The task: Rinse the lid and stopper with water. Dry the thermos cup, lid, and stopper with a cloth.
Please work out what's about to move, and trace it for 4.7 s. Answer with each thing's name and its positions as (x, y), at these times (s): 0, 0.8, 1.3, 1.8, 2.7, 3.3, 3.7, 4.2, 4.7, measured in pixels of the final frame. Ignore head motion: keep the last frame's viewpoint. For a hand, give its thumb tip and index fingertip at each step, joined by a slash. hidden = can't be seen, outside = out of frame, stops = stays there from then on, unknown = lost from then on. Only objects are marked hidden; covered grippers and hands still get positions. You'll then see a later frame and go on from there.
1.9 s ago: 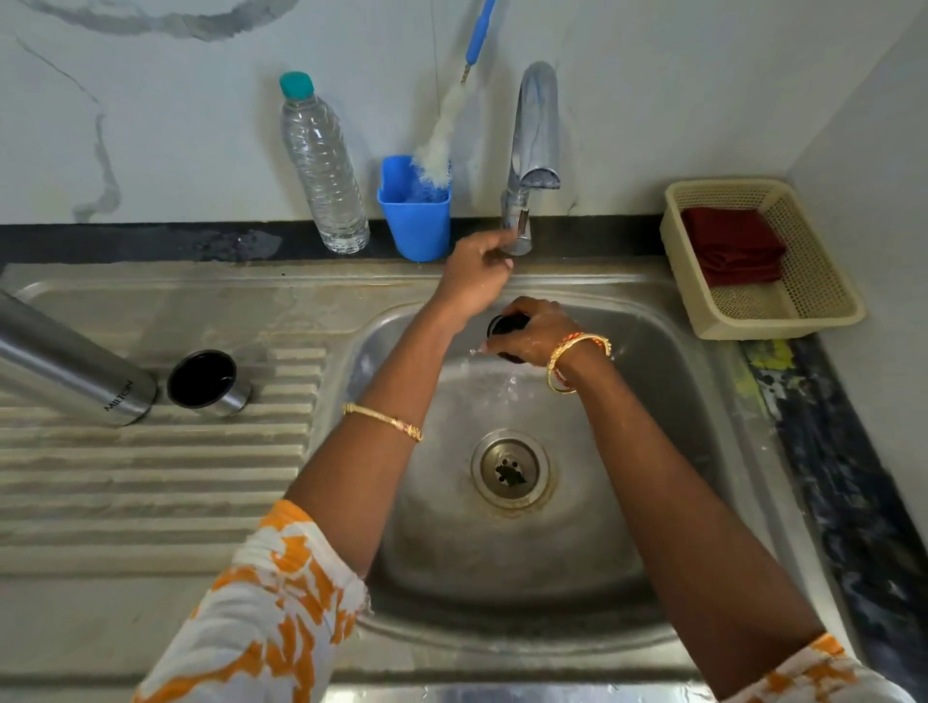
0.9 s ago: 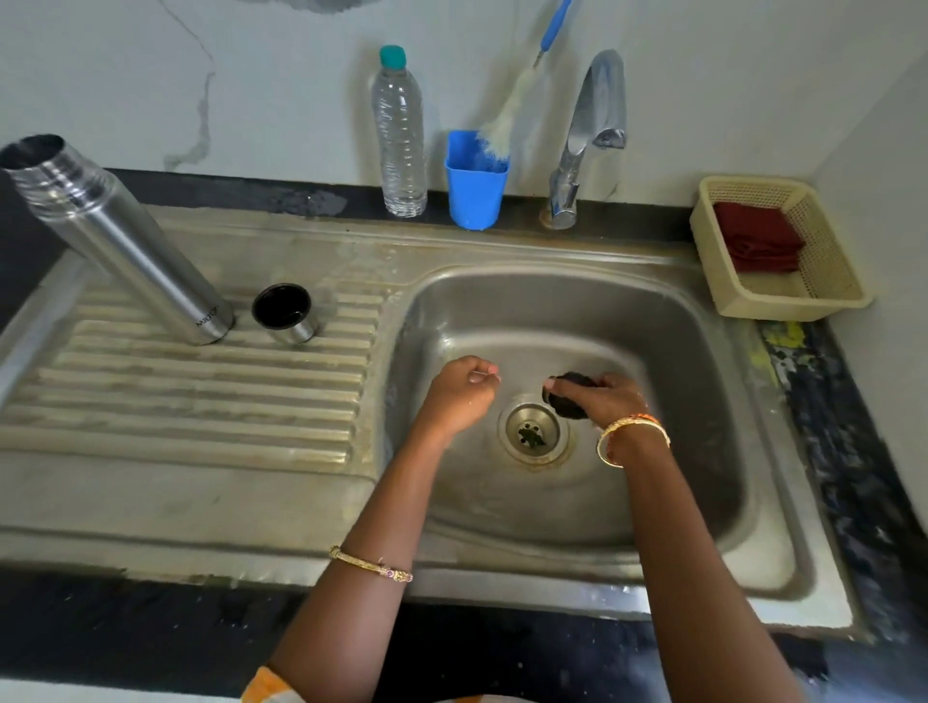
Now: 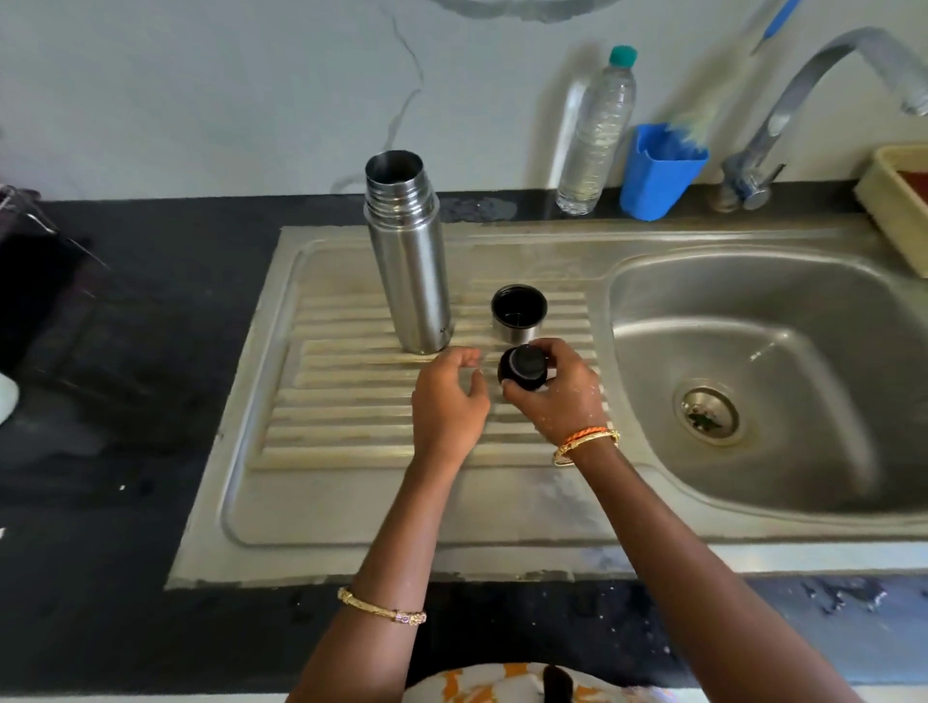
red cloth: (915, 184) (915, 184) (915, 184) (915, 184) (915, 184) (913, 187) outside outside (822, 316)
left hand: (476, 371)/(479, 353) (472, 380)/(475, 362) (572, 353)/(520, 322) (663, 333)/(662, 320) outside/(924, 210) outside/(901, 213) outside/(900, 207) outside (686, 285)/(673, 262)
right hand: (505, 382)/(529, 350) (512, 378)/(532, 350) (625, 362)/(620, 354) (679, 337)/(664, 335) outside (898, 211)/(910, 193) outside outside (822, 307)/(812, 298)

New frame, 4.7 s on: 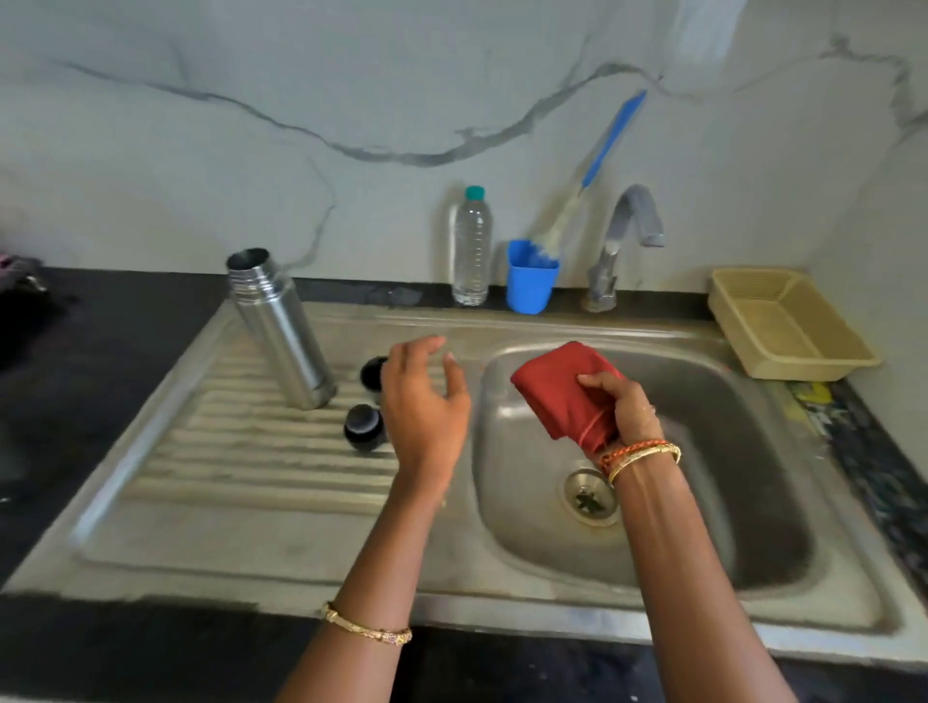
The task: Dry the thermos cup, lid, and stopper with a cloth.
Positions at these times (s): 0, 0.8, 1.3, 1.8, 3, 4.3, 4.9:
steel thermos flask: (283, 333) (292, 309) (510, 380) (610, 422) (528, 407) (564, 387) (554, 360)
red cloth: (568, 391) (419, 372) (590, 263) (650, 323) (637, 322) (648, 349) (600, 341)
left hand: (445, 357)/(441, 339) (308, 298)/(269, 258) (536, 341)/(517, 317) (655, 384)/(624, 344) (637, 376)/(591, 322) (610, 390)/(572, 340) (590, 344)/(558, 317)
right hand: (570, 384)/(571, 377) (407, 357)/(426, 352) (578, 273)/(578, 236) (663, 359)/(633, 316) (624, 332)/(605, 325) (634, 355)/(629, 315) (615, 373)/(603, 313)

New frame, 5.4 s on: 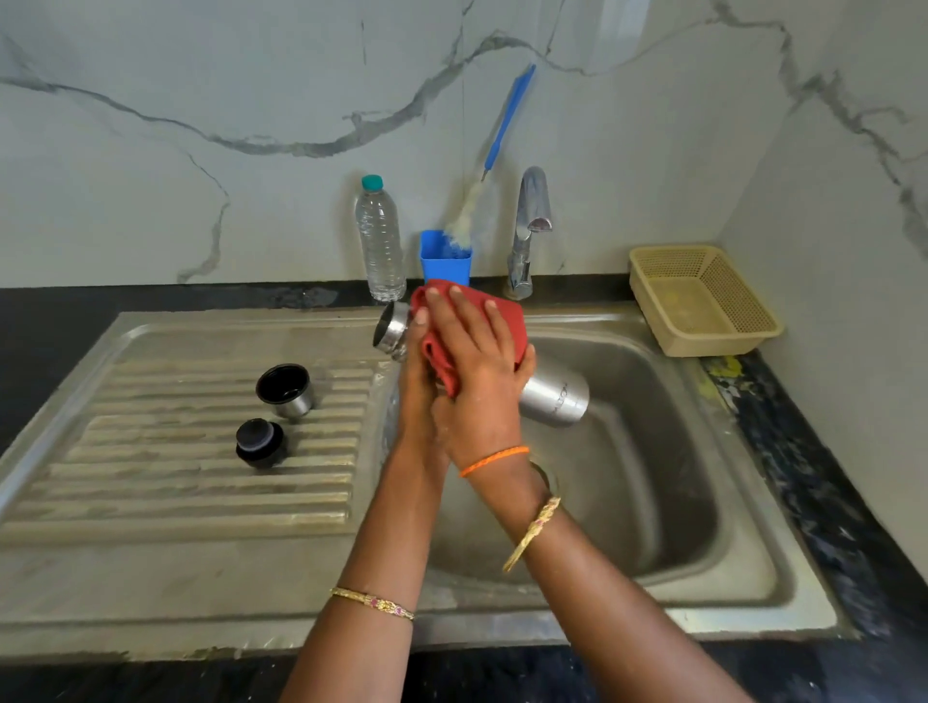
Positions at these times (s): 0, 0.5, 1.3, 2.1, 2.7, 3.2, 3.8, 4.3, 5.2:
steel thermos flask: (493, 370) (488, 333) (478, 394) (491, 344) (497, 358) (490, 381) (479, 365) (448, 368) (468, 364)
red cloth: (467, 330) (549, 436) (554, 387) (482, 326) (483, 370) (490, 375) (578, 388) (460, 335) (548, 422)
left hand: (443, 306)/(483, 299) (412, 296)/(426, 304) (446, 351)/(430, 350) (443, 294)/(452, 308) (427, 325)/(461, 338) (445, 341)/(452, 354) (436, 319)/(419, 330) (450, 315)/(448, 323) (442, 289)/(442, 294)
right hand: (441, 352)/(428, 284) (580, 457)/(568, 404) (556, 407)/(552, 371) (456, 355)/(449, 298) (468, 401)/(455, 360) (493, 417)/(474, 350) (562, 414)/(571, 363) (461, 351)/(462, 303) (536, 424)/(535, 393)

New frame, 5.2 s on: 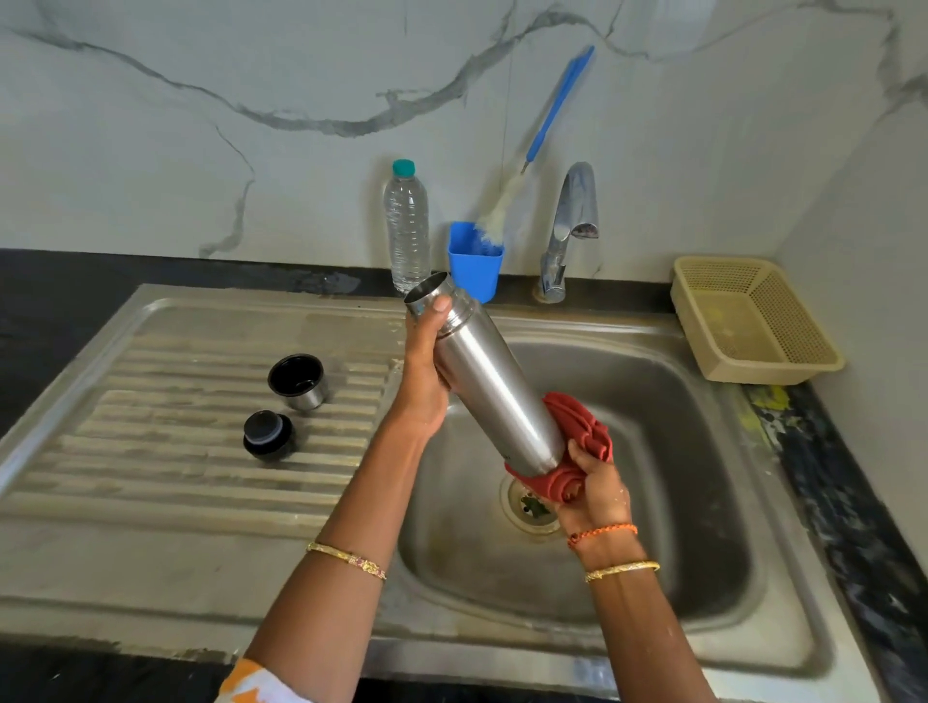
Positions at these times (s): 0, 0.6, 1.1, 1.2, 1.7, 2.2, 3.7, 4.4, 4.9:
steel thermos flask: (490, 377) (482, 400) (488, 413) (496, 417) (497, 397) (477, 399) (472, 381) (485, 358) (478, 355)
red cloth: (571, 442) (523, 393) (530, 388) (515, 345) (570, 447) (559, 434) (559, 390) (598, 356) (585, 356)
left hand: (469, 295)/(468, 296) (482, 339)/(460, 328) (481, 332)/(464, 330) (500, 340)/(464, 325) (474, 321)/(483, 306) (472, 336)/(434, 339) (428, 343)/(448, 351) (433, 315)/(456, 325) (428, 314)/(450, 325)
right hand: (557, 442)/(560, 410) (515, 407)/(516, 364) (525, 403)/(503, 357) (511, 363)/(501, 315) (555, 452)/(547, 424) (559, 437)/(555, 404) (545, 432)/(540, 379) (589, 387)/(583, 340) (583, 388)/(573, 340)

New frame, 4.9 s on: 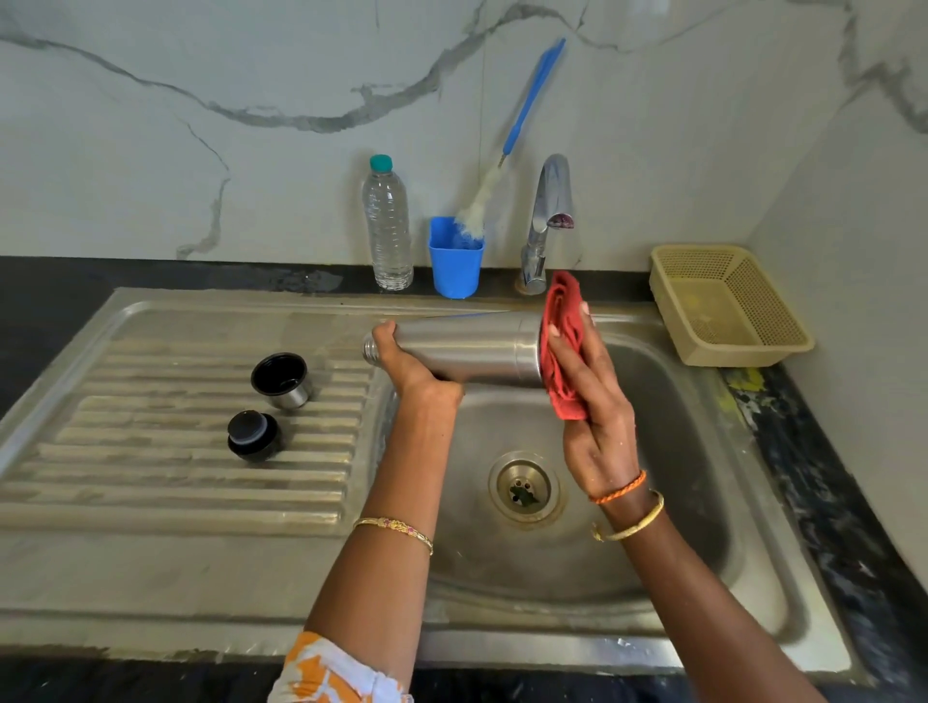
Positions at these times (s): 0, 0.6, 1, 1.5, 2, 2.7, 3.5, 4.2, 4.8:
steel thermos flask: (461, 348) (438, 355) (306, 351) (108, 309) (139, 332) stops
steel thermos cup lid: (281, 380) (281, 380) (281, 380) (281, 380) (281, 380) (281, 380) (328, 361) (532, 396) (536, 390)
red cloth: (564, 345) (556, 406) (449, 404) (337, 387) (314, 388) (342, 406) (482, 426) (544, 366) (557, 370)
left hand: (409, 309)/(432, 319) (392, 295)/(379, 303) (330, 286)/(281, 268) (118, 264)/(82, 248) (150, 308)/(112, 284) (229, 389)/(233, 370) (318, 347)/(323, 355) (510, 389)/(523, 375) (506, 403)/(501, 370)
right hand: (563, 376)/(552, 329) (557, 411)/(554, 366) (463, 398)/(461, 357) (341, 386)/(349, 366) (311, 387)/(329, 367) (332, 404)/(362, 379) (469, 429)/(499, 400) (543, 385)/(512, 345) (563, 383)/(521, 352)

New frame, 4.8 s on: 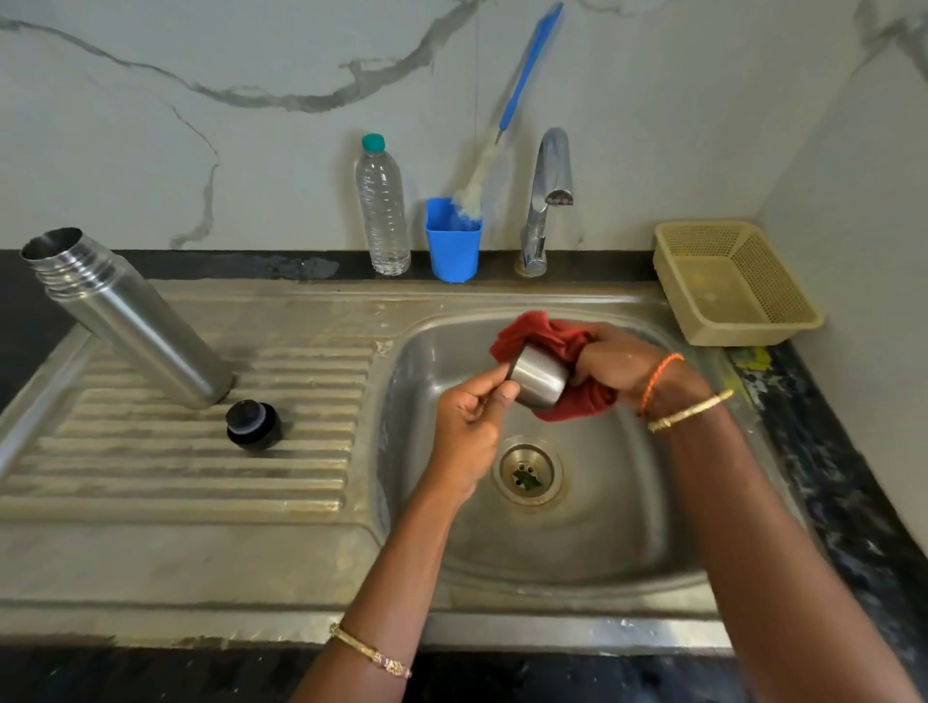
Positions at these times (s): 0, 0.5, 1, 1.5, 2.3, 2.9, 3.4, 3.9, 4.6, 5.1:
steel thermos cup lid: (538, 375) (531, 356) (519, 376) (474, 322) (515, 351) (515, 378) (489, 355) (489, 341) (538, 380) (337, 356)
red cloth: (558, 355) (553, 348) (537, 350) (516, 352) (554, 379) (529, 349) (523, 352) (524, 376) (536, 454) (497, 454)
left hand: (507, 390)/(502, 356) (504, 362)/(503, 330) (502, 380)/(511, 367) (462, 344)/(475, 334) (516, 384)/(513, 365) (504, 369)/(505, 355) (478, 361)/(489, 351) (482, 358)/(479, 338) (498, 408)/(513, 398) (317, 398)/(340, 373)
right hand: (565, 368)/(522, 337) (563, 363)/(532, 338) (539, 364)/(521, 326) (523, 394)/(516, 330) (530, 423)/(536, 360) (550, 392)/(507, 330) (530, 414)/(529, 324) (522, 425)/(518, 341) (562, 461)/(514, 422) (520, 471)/(502, 456)

